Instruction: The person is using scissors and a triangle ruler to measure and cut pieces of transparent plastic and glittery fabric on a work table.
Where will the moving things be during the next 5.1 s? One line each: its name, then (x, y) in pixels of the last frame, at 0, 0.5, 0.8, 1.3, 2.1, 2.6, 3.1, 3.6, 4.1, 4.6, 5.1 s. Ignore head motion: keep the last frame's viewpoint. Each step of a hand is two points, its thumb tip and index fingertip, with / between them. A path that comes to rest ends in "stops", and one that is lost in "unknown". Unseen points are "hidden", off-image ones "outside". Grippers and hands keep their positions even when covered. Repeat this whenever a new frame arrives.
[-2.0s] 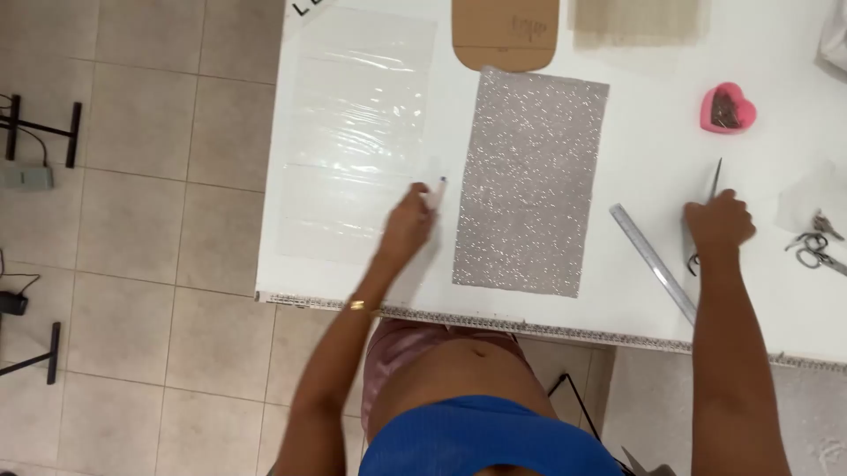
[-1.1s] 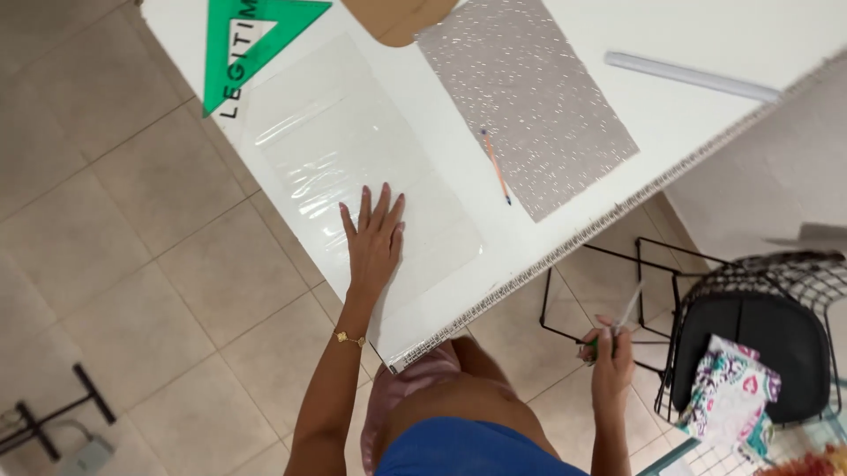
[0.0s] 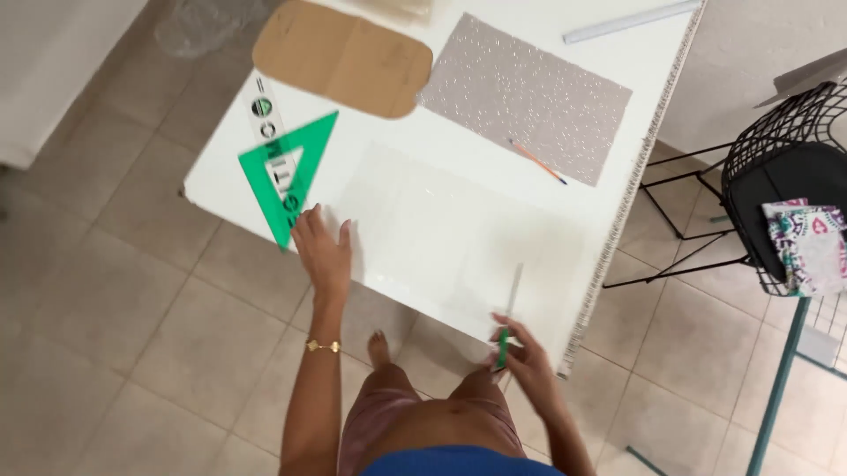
green-handled scissors: (507, 324) (383, 293) (378, 298) (330, 314) (336, 289) (334, 289) (341, 268) (344, 270) (349, 253) (350, 248) (354, 232)
transparent plastic sheet: (457, 245) (434, 230) (441, 232) (428, 222) stops
left hand: (347, 221)/(318, 205) (355, 217)/(323, 189) (350, 214)/(334, 204) (329, 231)/(328, 229) (322, 231)/(322, 221) stops
right hand: (492, 349)/(492, 316) (362, 320)/(372, 305) (354, 317)/(368, 303) (304, 331)/(315, 322) (307, 299)/(316, 298) (306, 298)/(314, 300) (315, 272)/(320, 280) (320, 275)/(325, 282) (326, 258)/(330, 269) (328, 251)/(330, 265) (332, 234)/(337, 250)

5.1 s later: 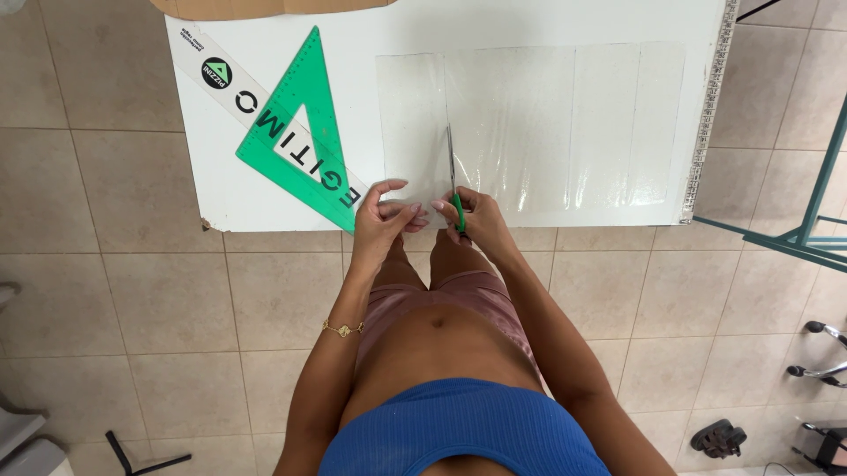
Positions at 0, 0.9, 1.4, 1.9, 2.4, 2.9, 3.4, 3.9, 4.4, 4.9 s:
green-handled scissors: (454, 186) (453, 168) (452, 160) (453, 153) (452, 134) (450, 119) (448, 121) (448, 116) outside outside
transparent plastic sheet: (529, 134) (528, 136) (529, 136) (529, 136) (529, 137) (529, 139) (531, 141) (548, 143) stops
narrow transparent plastic strip: hidden hidden hidden hidden hidden hidden hidden (412, 150) outside outside
brown cardboard pattern: (265, 7) (265, 7) (265, 7) (265, 7) (265, 7) (265, 7) (265, 7) (265, 7) outside outside
left hand: (418, 206)/(405, 185) (417, 209)/(405, 185) (417, 208)/(405, 187) (417, 210)/(406, 187) (416, 211)/(405, 187) (417, 212)/(405, 188) (418, 211)/(403, 188) (420, 223)/(395, 187) outside outside
right hand: (434, 203)/(443, 213) (433, 187)/(442, 196) (433, 178)/(442, 189) (434, 170)/(440, 179) (432, 152)/(439, 162) (430, 134)/(438, 147) (425, 137)/(437, 151) (425, 138)/(431, 136) outside outside

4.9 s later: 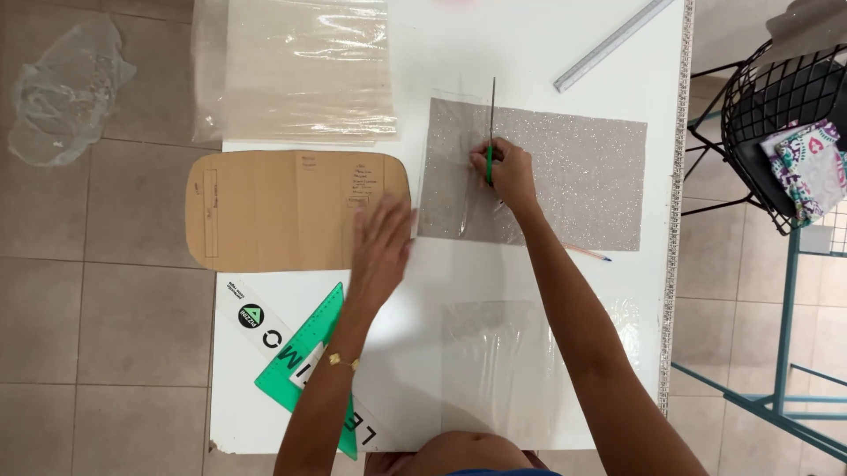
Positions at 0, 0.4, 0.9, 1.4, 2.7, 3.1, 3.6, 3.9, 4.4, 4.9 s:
green-handled scissors: (491, 136) (492, 142) (499, 143) (500, 147) (627, 462) outside (542, 470) (544, 462) stops
brown cardboard pattern: (298, 210) (298, 211) (296, 213) (298, 212) (324, 250) stops
left hand: (413, 238)/(418, 212) (434, 221)/(447, 198) (436, 221)/(444, 197) (432, 219)/(443, 196) (529, 417)/(525, 381) (520, 431)/(535, 404) (524, 449)/(536, 439) stops
right hand: (469, 163)/(474, 157) (471, 164)/(476, 156) (475, 163)/(484, 159) (482, 170)/(485, 155) outside/(584, 442) outside outside/(521, 475) outside/(523, 467) outside/(525, 472) outside/(526, 475)

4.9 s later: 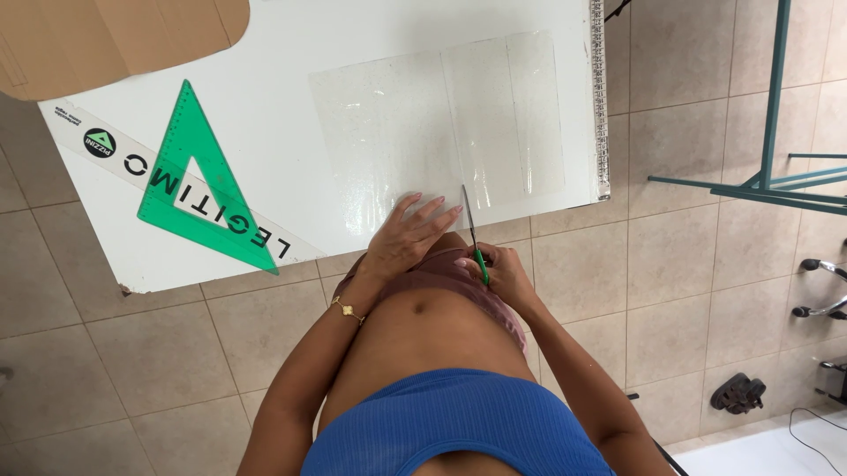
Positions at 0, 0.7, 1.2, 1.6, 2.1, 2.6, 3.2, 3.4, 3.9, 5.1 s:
green-handled scissors: (475, 241) (473, 218) (473, 217) (471, 210) (469, 206) (464, 190) (461, 172) (461, 171) (458, 153) (456, 133)
left hand: (441, 229)/(455, 216) (442, 230)/(458, 217) (448, 153)/(461, 122) (446, 155)/(462, 124) (441, 152)/(451, 112) (437, 151)/(437, 107) stops
right hand: (459, 263)/(462, 260) (456, 241)/(461, 242) (458, 241)/(459, 238) (454, 232)/(456, 230) (453, 228)/(457, 232) (447, 212)/(452, 216) (443, 195)/(450, 206) (444, 194)/(451, 203) (440, 175)/(447, 187) (438, 155)/(449, 169)

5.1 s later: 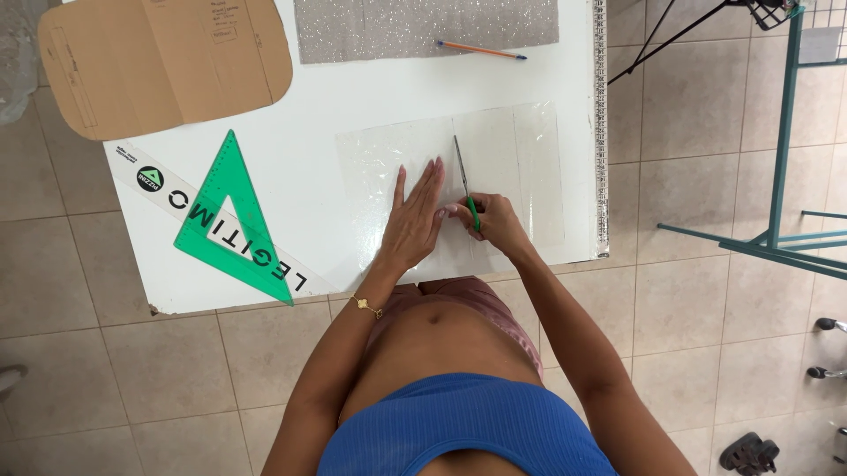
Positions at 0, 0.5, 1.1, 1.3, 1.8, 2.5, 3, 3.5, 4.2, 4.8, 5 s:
green-handled scissors: (467, 189) (464, 176) (460, 167) (494, 187) (553, 253) (553, 302) (532, 277) stops
transparent plastic sheet: (453, 196) (454, 198) (449, 195) (507, 185) (516, 191) (513, 181) (511, 183) (511, 183) (510, 186) (513, 200) (515, 200)
left hand: (443, 207)/(446, 168) (442, 206)/(445, 168) (433, 205)/(437, 168) (404, 195)/(413, 168) (474, 226)/(450, 192) (524, 244)/(523, 247) (523, 249)/(522, 252) (525, 250)/(523, 254) (520, 251)/(522, 255) (526, 264)/(524, 267) (527, 264)/(527, 267)
right hand: (449, 208)/(459, 221) (444, 193)/(458, 210) (438, 185)/(454, 204) (466, 205)/(472, 209) (526, 260)/(543, 227) (540, 320)/(535, 318) (518, 298)/(519, 301) (516, 297)/(519, 300) (516, 299)/(518, 302) (514, 294)/(516, 297) (516, 293)/(518, 296)

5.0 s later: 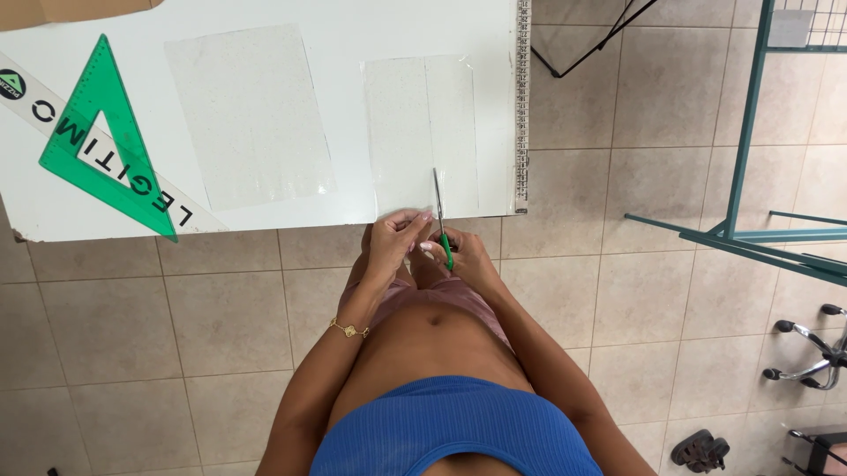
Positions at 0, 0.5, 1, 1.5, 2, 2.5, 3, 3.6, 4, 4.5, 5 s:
green-handled scissors: (442, 225) (441, 217) (441, 210) (439, 204) (439, 204) (438, 204) (437, 191) (435, 183) (433, 173) (429, 157) (428, 153)
transparent plastic sheet: (421, 139) (420, 144) (418, 147) (415, 150) (414, 151) (411, 150) (414, 158) (414, 160) (414, 162) stops
left hand: (431, 210)/(433, 215) (431, 218)/(432, 224) (429, 219)/(433, 224) (428, 224)/(432, 228) (428, 225)/(431, 232) (428, 224)/(431, 232) (432, 233)/(434, 237) (431, 236)/(434, 241) (433, 236)/(435, 239) (436, 239)/(439, 240) (437, 242)/(440, 245)
right hand: (424, 244)/(429, 249) (423, 236)/(426, 239) (420, 231)/(426, 239) (418, 227)/(427, 234) (419, 228)/(423, 230) (422, 226)/(429, 235) (418, 213)/(426, 223) (415, 205)/(424, 213) (413, 195)/(421, 201) (409, 179)/(419, 189) (410, 176)/(420, 183)

